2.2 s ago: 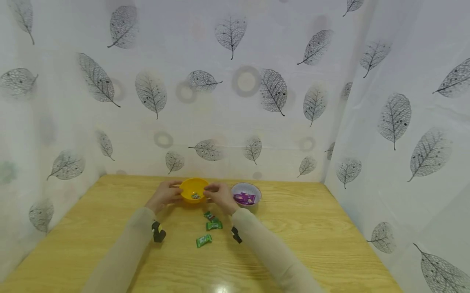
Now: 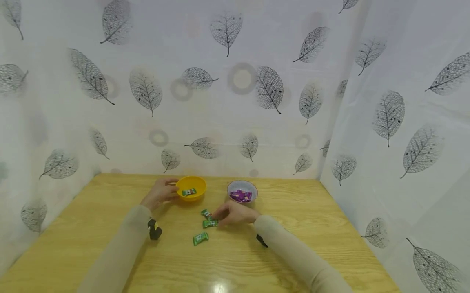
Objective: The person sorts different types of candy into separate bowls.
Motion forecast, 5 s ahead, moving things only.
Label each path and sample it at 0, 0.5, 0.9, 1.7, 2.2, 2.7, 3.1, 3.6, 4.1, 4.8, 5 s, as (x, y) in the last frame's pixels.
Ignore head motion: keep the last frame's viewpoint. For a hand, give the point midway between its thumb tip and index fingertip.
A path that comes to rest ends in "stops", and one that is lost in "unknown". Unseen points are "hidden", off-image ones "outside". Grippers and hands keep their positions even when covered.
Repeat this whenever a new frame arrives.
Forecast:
green wrapped candy: (211, 223) (210, 224) (211, 226) (212, 227) (211, 221) (205, 212) (203, 204) (200, 197) (196, 192) (192, 193) (192, 193)
right hand: (214, 223) (213, 225) (213, 226) (214, 227) (213, 221) (206, 213) (203, 206) (201, 197) (198, 193) stops

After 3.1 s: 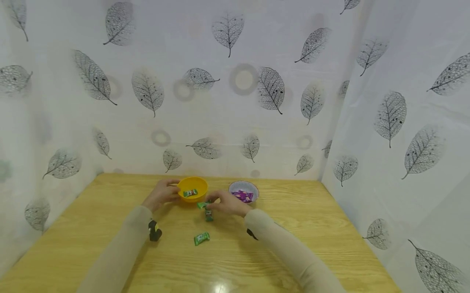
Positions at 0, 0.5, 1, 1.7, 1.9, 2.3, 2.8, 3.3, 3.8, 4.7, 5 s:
green wrapped candy: (204, 204) (202, 197) (198, 192) (194, 193) stops
right hand: (204, 206) (203, 197) (199, 193) (201, 191) (202, 193) (205, 201) (208, 210) (207, 215) (209, 219) stops

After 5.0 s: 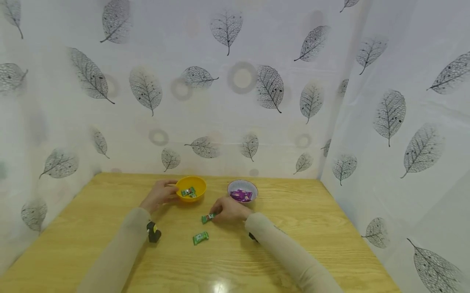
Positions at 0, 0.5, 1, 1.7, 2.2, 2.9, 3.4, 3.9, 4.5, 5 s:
green wrapped candy: (209, 218) (207, 216) (204, 212) (201, 197) (201, 188) (194, 188) (193, 192) hidden hidden hidden
right hand: (211, 219) (209, 218) (206, 214) (203, 200) (203, 190) (196, 188) (196, 190) (200, 192) (200, 205) (203, 224)

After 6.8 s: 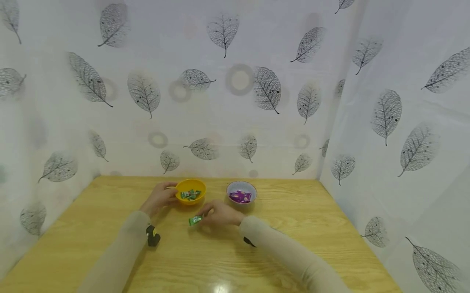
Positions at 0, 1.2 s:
green wrapped candy: (196, 220) (197, 193)
right hand: (198, 222) (197, 194)

